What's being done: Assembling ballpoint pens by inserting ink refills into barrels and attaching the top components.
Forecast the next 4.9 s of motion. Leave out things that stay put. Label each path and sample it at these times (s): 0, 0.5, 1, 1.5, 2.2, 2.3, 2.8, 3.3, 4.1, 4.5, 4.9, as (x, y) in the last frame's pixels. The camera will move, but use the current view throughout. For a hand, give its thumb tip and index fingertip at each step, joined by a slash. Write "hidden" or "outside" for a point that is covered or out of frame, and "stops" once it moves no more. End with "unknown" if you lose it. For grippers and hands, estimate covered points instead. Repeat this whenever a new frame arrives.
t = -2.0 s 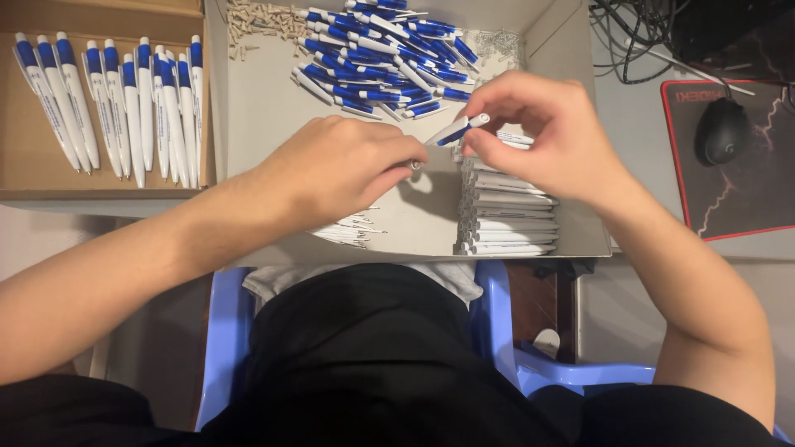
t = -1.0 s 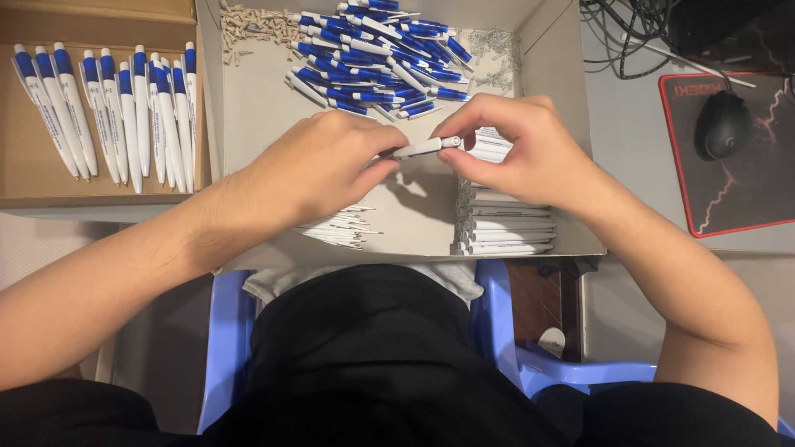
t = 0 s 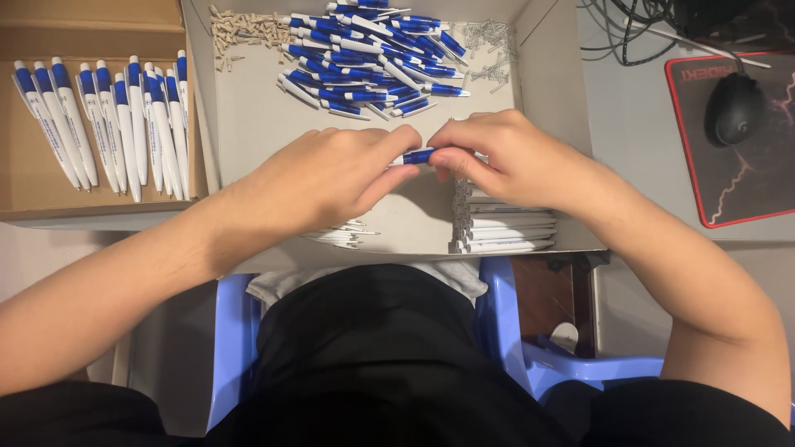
left hand: (413, 179)/(402, 159) (408, 175)/(386, 183) (414, 183)/(411, 174) (398, 165)/(409, 165) (409, 186)/(408, 165) (409, 187)/(410, 164) (406, 170)/(409, 170) (413, 185)/(409, 167) (411, 182)/(412, 166) (406, 172)/(409, 171) (408, 175)/(406, 167)
right hand: (436, 157)/(436, 169) (434, 180)/(431, 161) (438, 177)/(436, 174) (435, 181)/(432, 163) (437, 167)/(442, 178) (437, 164)/(446, 183) (434, 179)/(438, 168) (437, 164)/(445, 177) (437, 174)/(428, 166) (434, 173)/(433, 169) (436, 171)/(437, 163)

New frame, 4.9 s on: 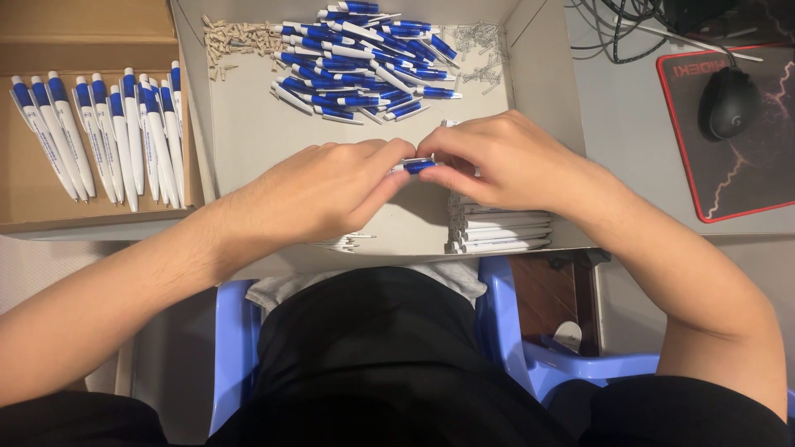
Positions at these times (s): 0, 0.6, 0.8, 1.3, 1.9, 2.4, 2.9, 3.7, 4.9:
blue pen top with white clip: (420, 164) (419, 168) (425, 161) (418, 164) (425, 162) (424, 160) (420, 161) (428, 148) outside
white pen barrel: (397, 168) (399, 170) (400, 167) (397, 167) (401, 167) (403, 165) (399, 163) (407, 157) (76, 116)
left hand: (398, 177)/(398, 169) (399, 183)/(404, 164) (399, 176)/(401, 167) (400, 179)/(412, 151) (403, 181)/(403, 166) (386, 166)/(408, 158) (395, 176)/(410, 152) (396, 163)/(424, 140) (38, 39)/(78, 62)
right hand: (427, 172)/(428, 164) (433, 153)/(451, 176) (428, 170)/(433, 165) (432, 154)/(460, 177) (429, 166)/(436, 167) (431, 169)/(429, 154) (431, 156)/(460, 178) (429, 151)/(440, 157) (446, 139)/(443, 148)

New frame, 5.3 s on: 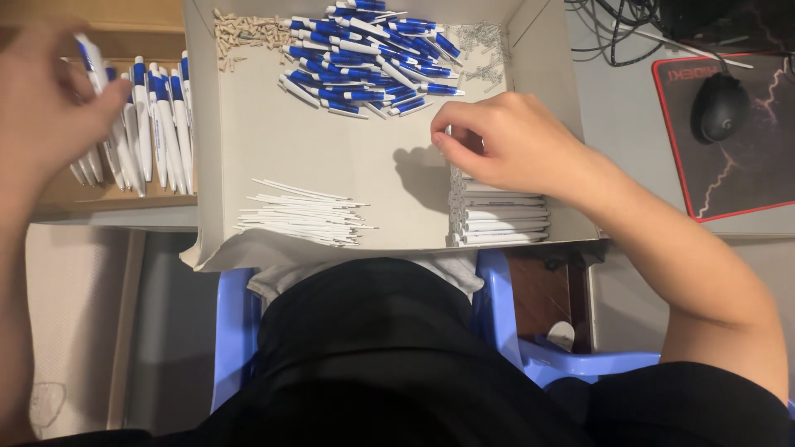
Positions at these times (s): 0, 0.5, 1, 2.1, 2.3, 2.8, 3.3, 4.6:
blue pen top with white clip: (89, 56) (107, 73) (126, 91) stops
white pen barrel: (121, 139) (137, 148) stops
thin white ink refill: hidden hidden hidden (364, 171) (355, 176) (372, 153) (376, 160) (381, 161)
left hand: (117, 83)/(87, 28) (130, 60)/(121, 46) (293, 179)/(281, 185) (332, 176)/(328, 175) (340, 170)/(327, 179) (360, 158)/(341, 164) (360, 165)/(336, 174) (367, 165)/(354, 173)
right hand: (443, 139)/(441, 144) (437, 117)/(437, 125) (345, 97)/(339, 89) (352, 64)/(357, 62) (396, 88)/(418, 89) (428, 121)/(421, 121) (461, 67)/(451, 68) (434, 128)/(435, 126)

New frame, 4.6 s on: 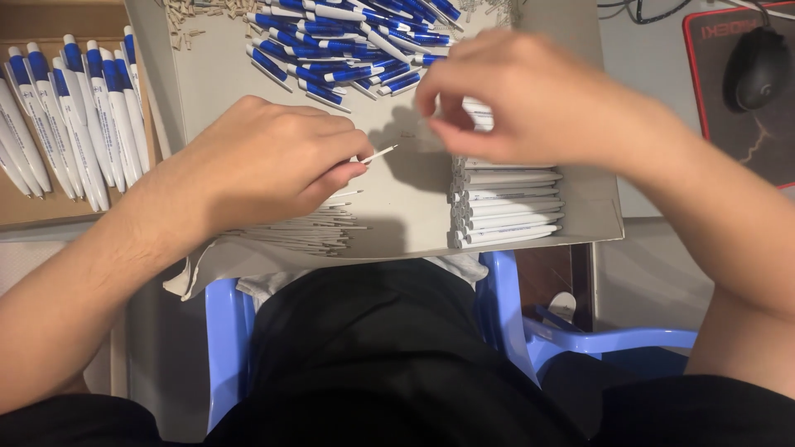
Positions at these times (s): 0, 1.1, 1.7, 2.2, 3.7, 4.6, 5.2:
thin white ink refill: (370, 158) (375, 163) (370, 158) (379, 157) (367, 113) hidden hidden
small metal spring: (429, 119) (390, 156) (393, 153) (395, 150) (382, 112) hidden hidden
white pen barrel: hidden hidden hidden hidden (444, 115) (380, 132) (377, 145)
left hand: (354, 164)/(339, 173) (360, 167)/(348, 170) (361, 165)/(342, 166) (361, 164)/(353, 168) (344, 116)/(351, 114) (372, 128)/(372, 112) (369, 138)/(376, 129)
right hand: (431, 121)/(431, 119) (388, 166)/(395, 163) (379, 159)/(411, 164) (496, 70)/(493, 71) (462, 129)/(466, 121) (393, 154)/(394, 146) (410, 118)/(428, 126)

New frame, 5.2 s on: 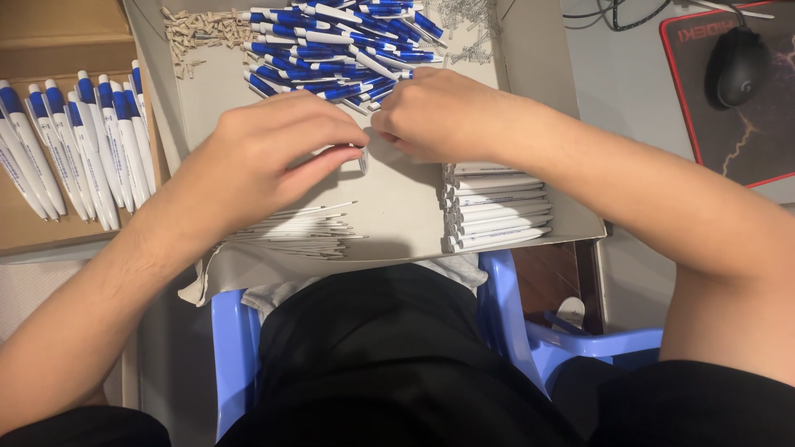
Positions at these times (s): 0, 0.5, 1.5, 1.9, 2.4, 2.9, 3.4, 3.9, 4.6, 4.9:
white pen barrel: (363, 158) (359, 161) (362, 159) (363, 161) (363, 161) (363, 161) (364, 156) (365, 157) (338, 101) (343, 106)
small beige click plunger: hidden (371, 112) (359, 157) hidden hidden hidden (365, 156) (366, 156) (341, 96) (348, 99)
blue pen top with white clip: hidden hidden hidden hidden hidden hidden (385, 103) (399, 110) (395, 48) (389, 71)
left hand: (355, 151)/(361, 143) (354, 166)/(358, 139) (366, 178)/(356, 175) (363, 174)/(359, 175) (364, 176)/(355, 174) (362, 176)/(355, 176) (365, 174)/(356, 174) (367, 175)/(360, 173) (335, 121)/(337, 119) (336, 123)/(339, 121)
right hand: (399, 131)/(417, 138) (388, 110)/(381, 114) (364, 156)/(352, 159) (368, 135)/(361, 154) (364, 161)/(349, 158) (366, 165)/(343, 158) (401, 99)/(395, 104) (415, 113)/(400, 102) (415, 45)/(401, 27) (412, 59)/(391, 56)

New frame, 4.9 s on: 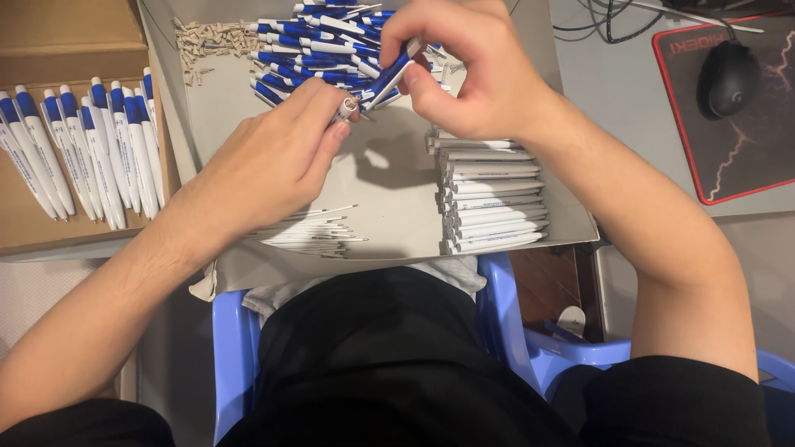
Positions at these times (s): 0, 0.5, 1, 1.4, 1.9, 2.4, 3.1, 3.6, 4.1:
white pen barrel: (345, 110) (346, 118) (337, 120) (336, 134) (345, 140) (351, 144) (359, 168) (369, 168) (368, 165)
blue pen top with white clip: (390, 77) (376, 94) (370, 108) (368, 125) (365, 137) (380, 141) (388, 168) stops
left hand: (339, 127)/(342, 125) (341, 134)/(345, 124) (348, 137)/(354, 104) (357, 147)/(341, 117) (356, 153)/(348, 135) (356, 151)/(355, 147) (373, 187)/(369, 163) (368, 173)/(347, 188) (364, 171)/(373, 157)
right hand: (412, 66)/(392, 62) (394, 88)/(377, 84) (382, 113)/(373, 98) (378, 136)/(381, 122) (374, 136)/(390, 135) (380, 163)/(389, 123) (400, 177)/(432, 169) (400, 191)/(407, 157) (400, 174)/(415, 161)

